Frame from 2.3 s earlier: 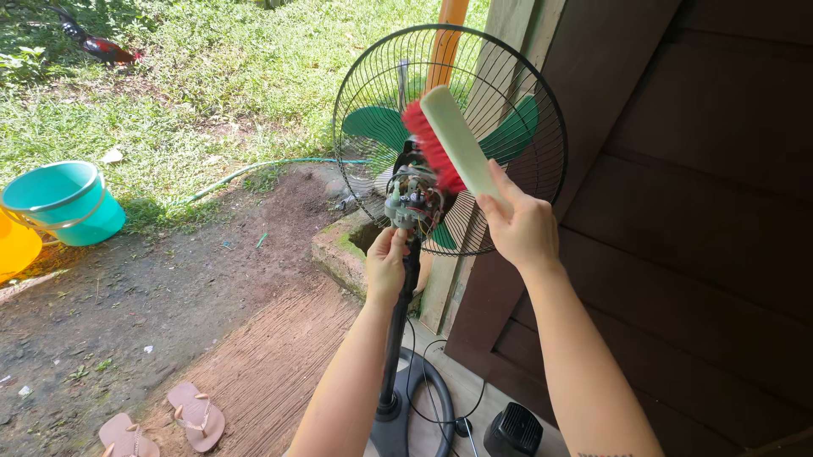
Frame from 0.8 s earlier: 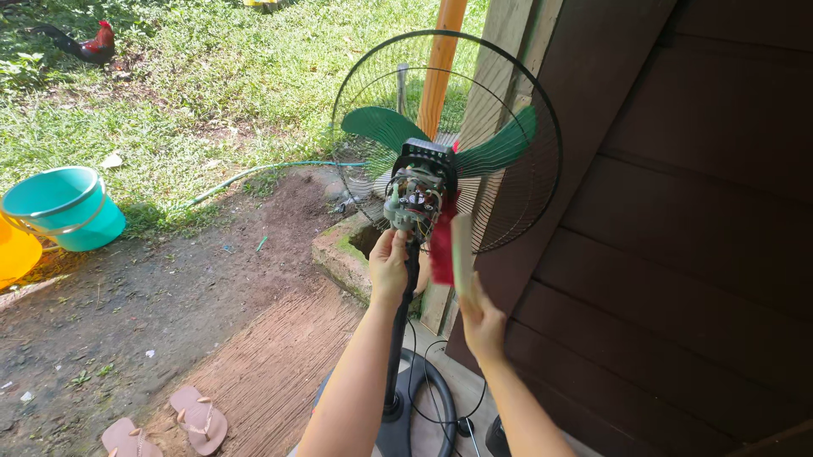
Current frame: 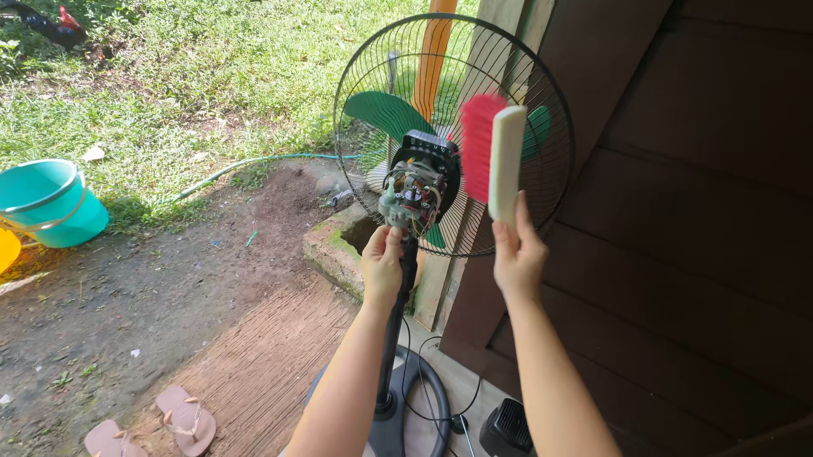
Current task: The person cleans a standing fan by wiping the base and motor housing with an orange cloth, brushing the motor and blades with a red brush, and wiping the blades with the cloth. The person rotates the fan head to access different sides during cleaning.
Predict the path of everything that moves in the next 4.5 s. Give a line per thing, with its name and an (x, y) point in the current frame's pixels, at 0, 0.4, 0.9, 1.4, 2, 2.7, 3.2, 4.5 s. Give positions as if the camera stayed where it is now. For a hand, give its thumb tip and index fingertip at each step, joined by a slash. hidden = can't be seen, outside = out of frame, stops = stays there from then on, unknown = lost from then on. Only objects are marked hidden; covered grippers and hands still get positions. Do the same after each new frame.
black standing fan with green blades: (414, 190) (415, 190) (410, 196) (407, 206) stops
white brush with red bristles: (495, 159) (433, 316) (422, 355) (415, 358) (466, 388) (460, 401) (450, 391) (450, 391)
orange cloth: hidden hidden hidden (353, 415) (341, 412) (340, 413) (400, 377) (379, 316)
left hand: (396, 231)/(406, 234) (400, 230)/(409, 235) (397, 239)/(403, 238) (364, 277)/(376, 267) (341, 388)/(332, 382) (339, 417)/(336, 410) (400, 357)/(410, 354) (400, 336)/(392, 303)
right hand: (499, 224)/(522, 198) (451, 350)/(461, 327) (435, 388)/(441, 364) (431, 394)/(436, 372) (476, 439)/(469, 420) (451, 436)/(448, 409) (406, 367)/(400, 356) (404, 306)/(398, 300)

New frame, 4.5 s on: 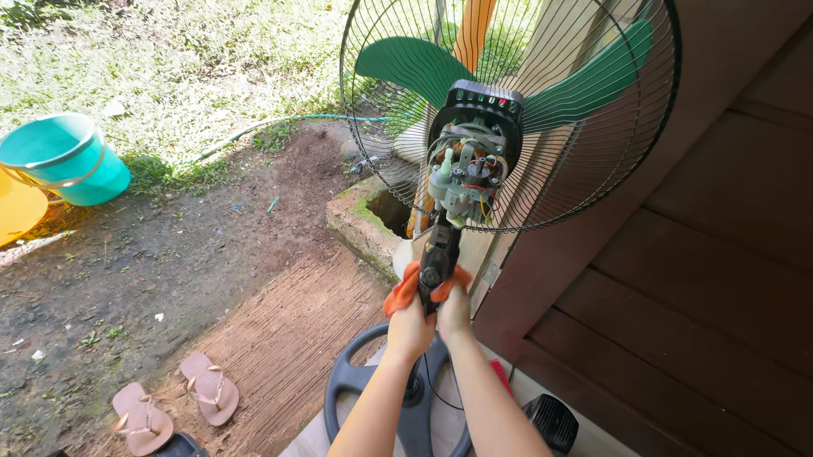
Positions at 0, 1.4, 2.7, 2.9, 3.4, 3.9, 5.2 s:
orange cloth: (409, 289) (481, 231) (407, 288) (398, 224) (423, 252) (424, 255) (430, 269)
left hand: (430, 311)/(423, 275) (438, 258)/(422, 217) (387, 241)/(390, 247) (399, 207)/(405, 205) (439, 190)/(435, 192) (436, 201)/(435, 204) (444, 203)/(430, 209)
right hand: (435, 278)/(427, 270) (486, 230)/(492, 212) (454, 256)/(447, 239) (438, 245)/(446, 217) (436, 240)/(444, 216) (434, 239)/(444, 215) (438, 245)/(444, 219)

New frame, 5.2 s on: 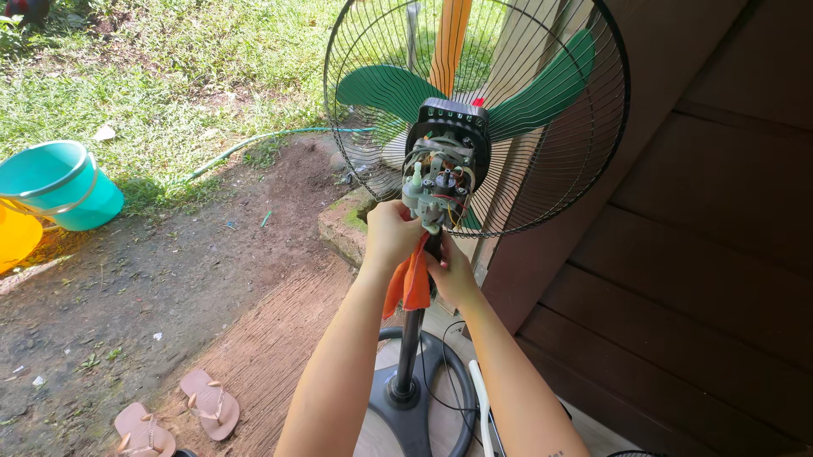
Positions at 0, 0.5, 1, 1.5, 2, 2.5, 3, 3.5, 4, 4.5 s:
orange cloth: (410, 279) (410, 279) (408, 281) (405, 232) (402, 257) (416, 366) (441, 259) (440, 278) (441, 270) (438, 278)
left hand: (424, 217)/(412, 223) (422, 204)/(416, 203) (424, 226)/(413, 225) (406, 224)/(427, 226) (412, 272)/(410, 279) (443, 276)/(440, 276) (439, 244)/(414, 214) (436, 245)/(412, 215) stops
right hand: (423, 257)/(427, 232) (423, 254)/(427, 228) (421, 255)/(426, 230) (416, 255)/(425, 230) (420, 252)/(420, 240) (442, 291)/(447, 276) (453, 235)/(447, 220) (447, 236)/(443, 221) (447, 234)/(444, 220) (446, 240)/(444, 228)

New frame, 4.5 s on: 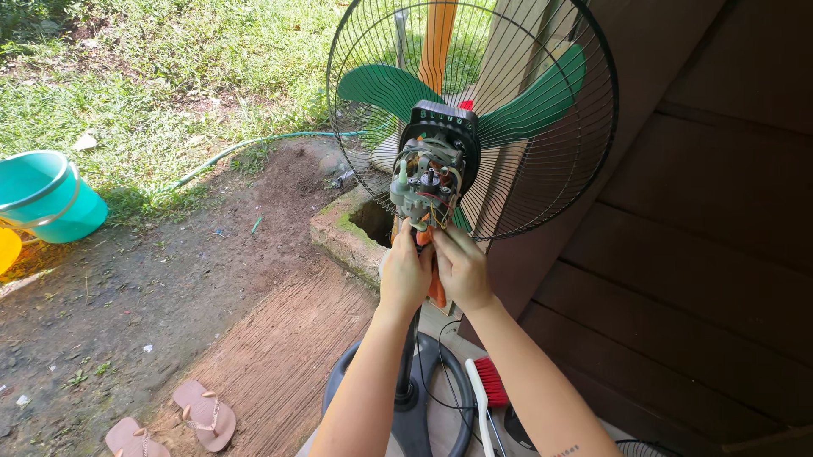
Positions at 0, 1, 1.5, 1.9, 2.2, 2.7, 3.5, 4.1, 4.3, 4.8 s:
orange cloth: (436, 279) (437, 270) (435, 285) (478, 231) (489, 217) (478, 154) (445, 168) (512, 266) (522, 267) (560, 170)
right hand: (442, 241)/(440, 230) (436, 239)/(434, 222) (442, 253)/(437, 239) (499, 204)/(504, 190) (472, 199)/(464, 179) (482, 174)/(474, 154) (456, 167)/(427, 154) (533, 244)/(529, 228) (547, 248)/(545, 233) (556, 182)/(557, 163)

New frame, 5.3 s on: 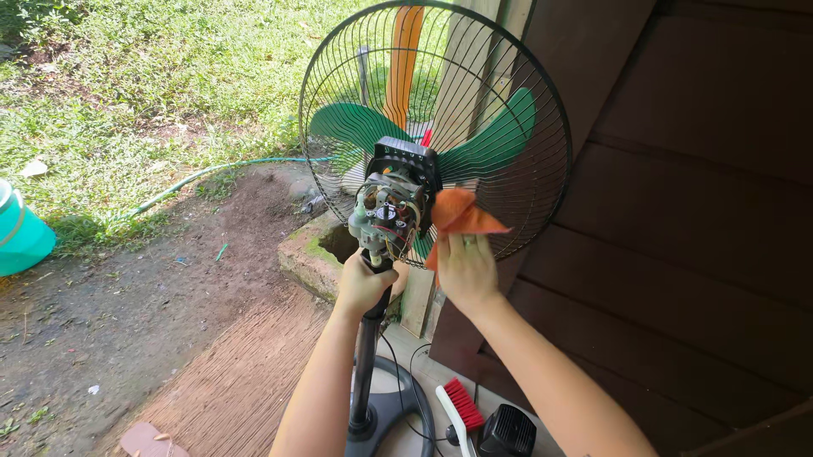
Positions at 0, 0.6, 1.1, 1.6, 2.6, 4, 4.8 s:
black standing fan with green blades: (387, 209) (382, 207) (383, 211) (387, 210) (370, 199) (363, 194) (367, 191)
orange cloth: (460, 217) (454, 165) (430, 256) (484, 321) (459, 360) (446, 354) (533, 413)
left hand: (393, 274)/(385, 256) (392, 272)/(387, 257) (393, 273)/(389, 258) (394, 274)/(371, 256) (378, 275)/(365, 245) (371, 299)/(342, 257) (457, 424)/(449, 394)
right hand: (442, 253)/(444, 226) (456, 192)/(448, 156) (422, 282)/(423, 259) (497, 294)/(486, 276) (452, 322)/(446, 320) (450, 318)/(445, 308) (541, 392)/(539, 390)

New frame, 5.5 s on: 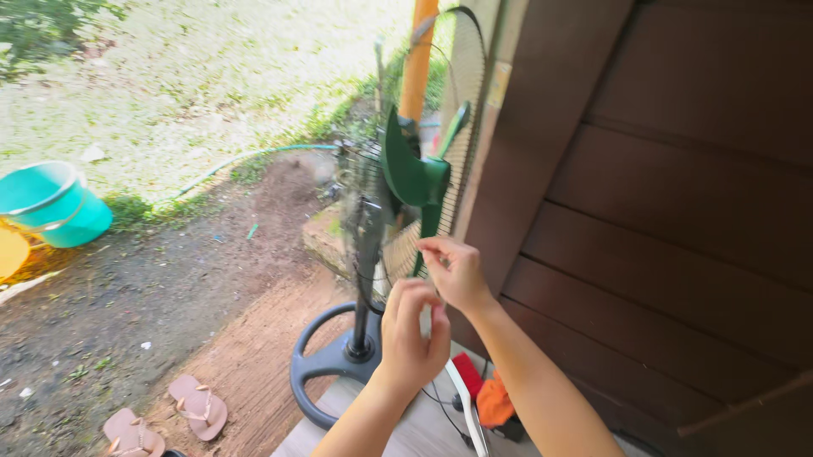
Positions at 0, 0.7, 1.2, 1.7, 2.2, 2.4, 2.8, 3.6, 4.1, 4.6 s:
black standing fan with green blades: (365, 173) (371, 165) (366, 169) (362, 166) (363, 167) (361, 165) (360, 169) (353, 158) (352, 163) (351, 166)
left hand: (437, 311)/(433, 301) (376, 286)/(346, 220) (375, 286)/(342, 220) (371, 288)/(340, 217) (363, 289)/(331, 224) (365, 290)/(334, 223) (368, 285)/(336, 219) (365, 293)/(330, 231) (365, 299)/(334, 238) (367, 299)/(335, 238)
right hand: (428, 253)/(423, 245) (403, 187)/(386, 186) (407, 177)/(388, 174) (410, 188)/(388, 190) (412, 202)/(382, 205) (414, 188)/(399, 191) (401, 185)/(388, 185) (461, 206)/(469, 205) (437, 158)/(459, 153) (411, 210)/(416, 191)

